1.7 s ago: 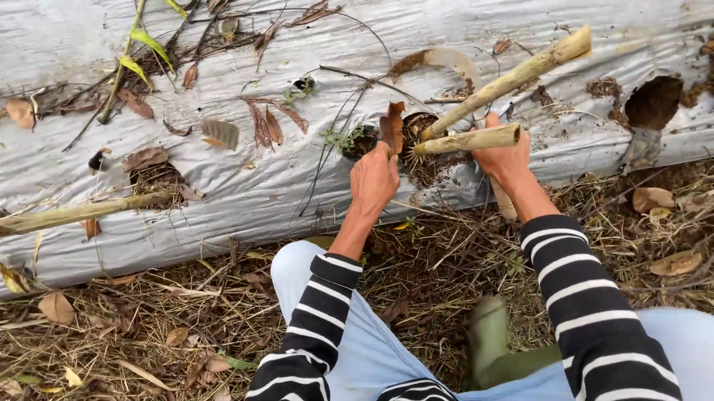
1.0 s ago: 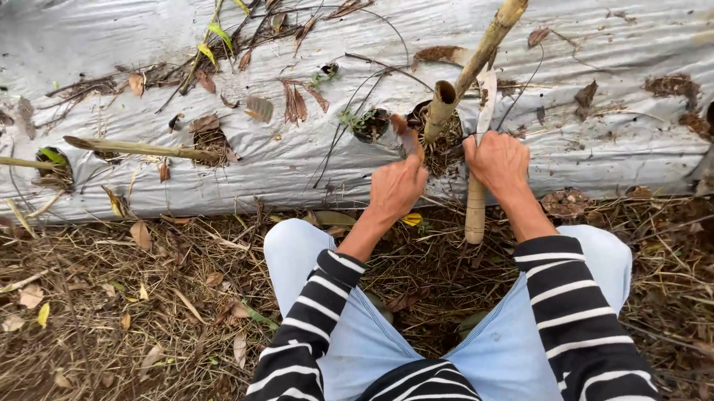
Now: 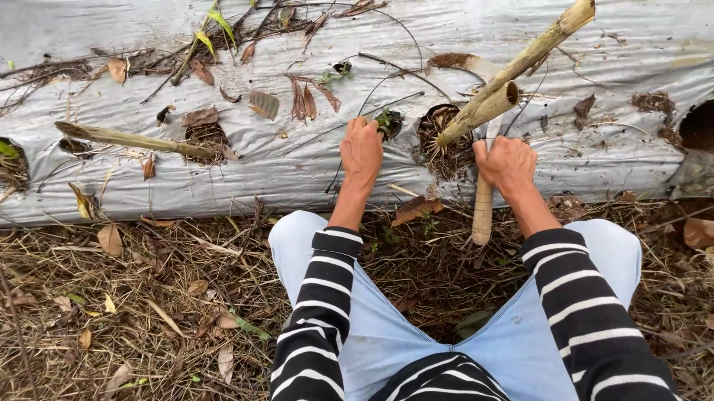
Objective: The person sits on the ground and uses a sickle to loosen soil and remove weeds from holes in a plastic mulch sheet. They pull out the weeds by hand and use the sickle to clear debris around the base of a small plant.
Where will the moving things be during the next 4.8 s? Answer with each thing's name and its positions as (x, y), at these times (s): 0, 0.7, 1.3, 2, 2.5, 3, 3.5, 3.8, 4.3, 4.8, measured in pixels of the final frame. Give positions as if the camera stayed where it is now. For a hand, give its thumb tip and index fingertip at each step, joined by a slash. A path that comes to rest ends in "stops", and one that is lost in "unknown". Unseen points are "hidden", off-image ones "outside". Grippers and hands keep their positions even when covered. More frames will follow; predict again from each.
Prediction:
small green weed: (386, 121) (392, 127) (389, 124) (374, 124) (373, 129) (380, 120) (387, 120) (383, 129) (392, 118) (392, 120)
left hand: (376, 132)/(377, 131) (380, 132)/(386, 134) (379, 151)/(386, 145) (368, 158)/(374, 139) (355, 146)/(375, 142) (357, 145)/(379, 145) (370, 162)/(378, 147) (371, 167)/(376, 145) (374, 163)/(379, 139) (376, 163)/(380, 139)
right hand: (479, 143)/(496, 157) (482, 143)/(499, 158) (480, 146)/(497, 163) (396, 148)/(396, 144) (395, 139)/(403, 135) (389, 131)/(387, 137) (382, 136)/(395, 127) (388, 137)/(387, 135) (388, 144)/(387, 137) (389, 132)/(392, 127)

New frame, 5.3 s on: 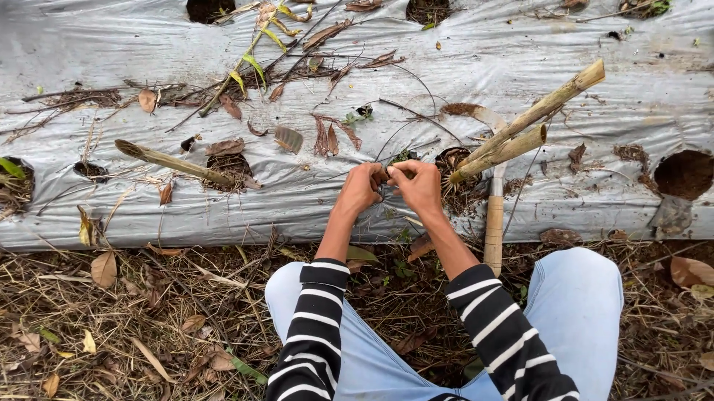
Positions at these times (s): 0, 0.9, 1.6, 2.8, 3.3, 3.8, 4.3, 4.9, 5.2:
left hand: (381, 201)/(385, 182) (376, 199)/(379, 170) (371, 192)/(377, 169) (367, 196)/(375, 168) stops
right hand: (392, 171)/(395, 166) (415, 150)/(415, 159) (394, 156)/(398, 157) (405, 159)/(403, 165) (427, 212)/(424, 208) (393, 167)/(392, 167) (397, 162)/(398, 162) stops

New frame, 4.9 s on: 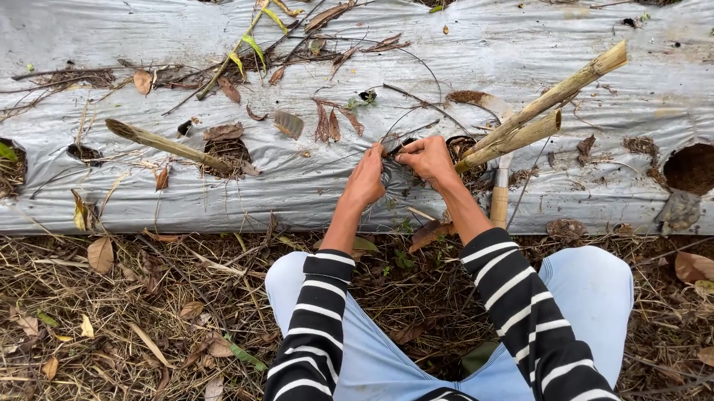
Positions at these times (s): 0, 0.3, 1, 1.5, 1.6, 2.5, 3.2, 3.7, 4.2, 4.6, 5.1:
sickle with wooden handle: (501, 179) (501, 179) (501, 179) (501, 179) (501, 179) (501, 179) (501, 179) (491, 171) (524, 163) (528, 169) (523, 170)
left hand: (371, 184)/(381, 157) (370, 184)/(383, 155) (383, 191)/(395, 169) (378, 186)/(390, 173) (378, 185)/(388, 176) (424, 211)/(427, 188) (403, 178)/(405, 169) (419, 184)/(417, 191) (426, 196)/(432, 183) (427, 187)/(423, 187) (402, 185)/(400, 183)
right hand: (401, 160)/(403, 153) (402, 155)/(403, 149) (399, 165)/(393, 156) (397, 160)/(397, 156) (402, 161)/(399, 156) (468, 242)/(459, 237) (469, 212)/(482, 213) (455, 206)/(472, 195) (488, 197)/(491, 192) (493, 194)/(494, 197) (485, 198)/(486, 198)

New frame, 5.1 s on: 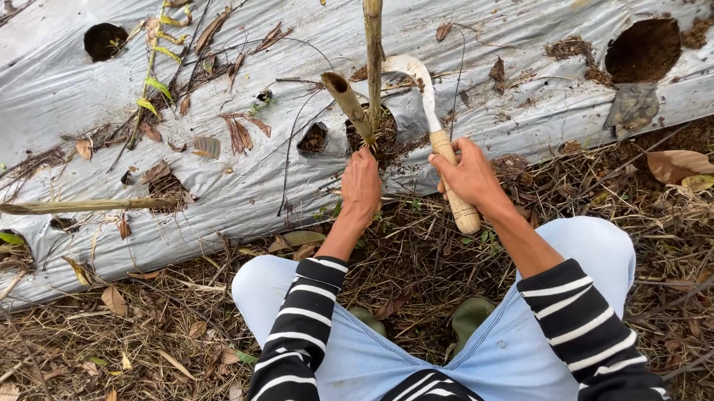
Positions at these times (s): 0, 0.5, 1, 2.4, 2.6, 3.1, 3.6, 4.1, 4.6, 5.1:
sickle with wooden handle: (435, 125) (434, 130) (434, 130) (458, 154) (462, 152) (452, 157) (450, 164) (440, 165) stops
short cut dry stalk: (349, 107) (349, 107) (349, 107) (312, 141) (300, 162) (289, 181) (287, 178) (302, 207) (315, 217) (270, 153)
left hand: (371, 163)/(369, 162) (370, 163)/(367, 176) (378, 203)/(368, 216) (350, 142)/(336, 153) (347, 147)/(333, 158) (336, 158)/(331, 165) (342, 167)/(328, 161) (360, 167)/(341, 180) (368, 174)/(350, 182) (359, 148)/(330, 153)
right hand: (433, 158)/(441, 156) (431, 162)/(439, 159) (428, 166)/(438, 160) (450, 187)/(460, 169) (454, 184)/(461, 164) (450, 185)/(452, 169) (450, 190)/(451, 175) (443, 192)/(446, 176) (446, 187)/(448, 174) (450, 188)/(454, 170)

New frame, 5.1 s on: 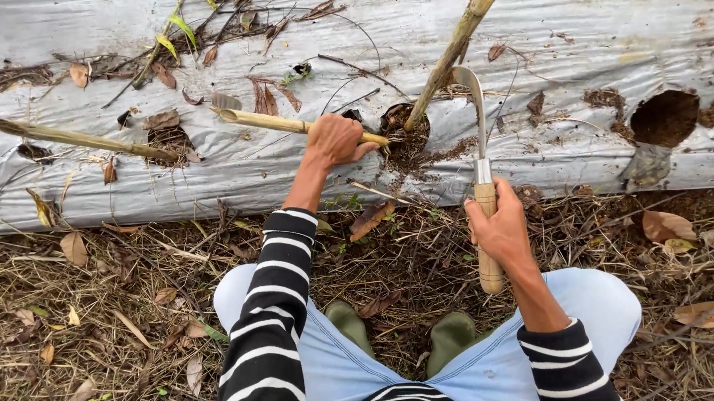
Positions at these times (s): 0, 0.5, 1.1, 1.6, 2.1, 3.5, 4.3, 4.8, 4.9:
sickle with wooden handle: (483, 172) (474, 169) (470, 174) (465, 170) (510, 192) (484, 252) (460, 236) (462, 224) (459, 224)
short cut dry stalk: (301, 127) (304, 115) (327, 199) (362, 229) (325, 190) (335, 190) (349, 215) (362, 208) (367, 196)
left hand: (374, 142)/(344, 140) (369, 145)/(340, 134) (376, 171)/(359, 176) (386, 185)/(374, 194) (378, 170)/(359, 167) (390, 172)/(372, 175) (388, 176)/(371, 183) (390, 177)/(379, 177) (395, 182)/(381, 182)
right hand: (469, 200)/(474, 184) (463, 197)/(468, 181) (465, 208)/(468, 190) (459, 200)/(462, 184) (487, 212)/(491, 201) (471, 273)/(477, 263) (449, 263)/(445, 256) (452, 248)/(449, 242) (450, 253)/(447, 244)

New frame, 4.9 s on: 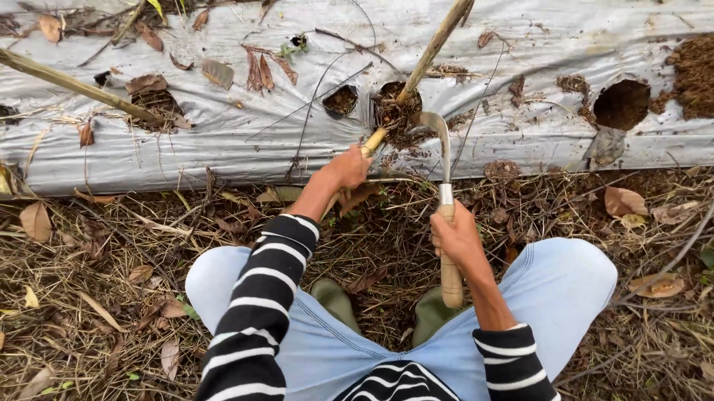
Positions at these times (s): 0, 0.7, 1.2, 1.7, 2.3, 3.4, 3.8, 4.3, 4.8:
sickle with wooden handle: (446, 194) (456, 201) (455, 195) (447, 193) (454, 200) (440, 199) (450, 208) (426, 205) (421, 199)
short cut dry stalk: (348, 174) (383, 208) (317, 162) (299, 126) (298, 114) (305, 143) (340, 190) (348, 191) (357, 190)
left hand: (377, 161)/(361, 162) (393, 179)/(386, 182) (346, 145)/(344, 142) (344, 129)/(318, 129) (345, 120)/(318, 123) (350, 127)/(326, 139) (369, 159)/(354, 178) (371, 161)/(361, 179) (370, 164)/(366, 184)
right hand: (437, 220)/(434, 213) (443, 221)/(444, 217) (445, 207)/(446, 216) (437, 191)/(436, 211) (445, 200)/(444, 217) (436, 206)/(430, 221) (442, 210)/(432, 227) (421, 208)/(414, 226) (417, 203)/(408, 219)

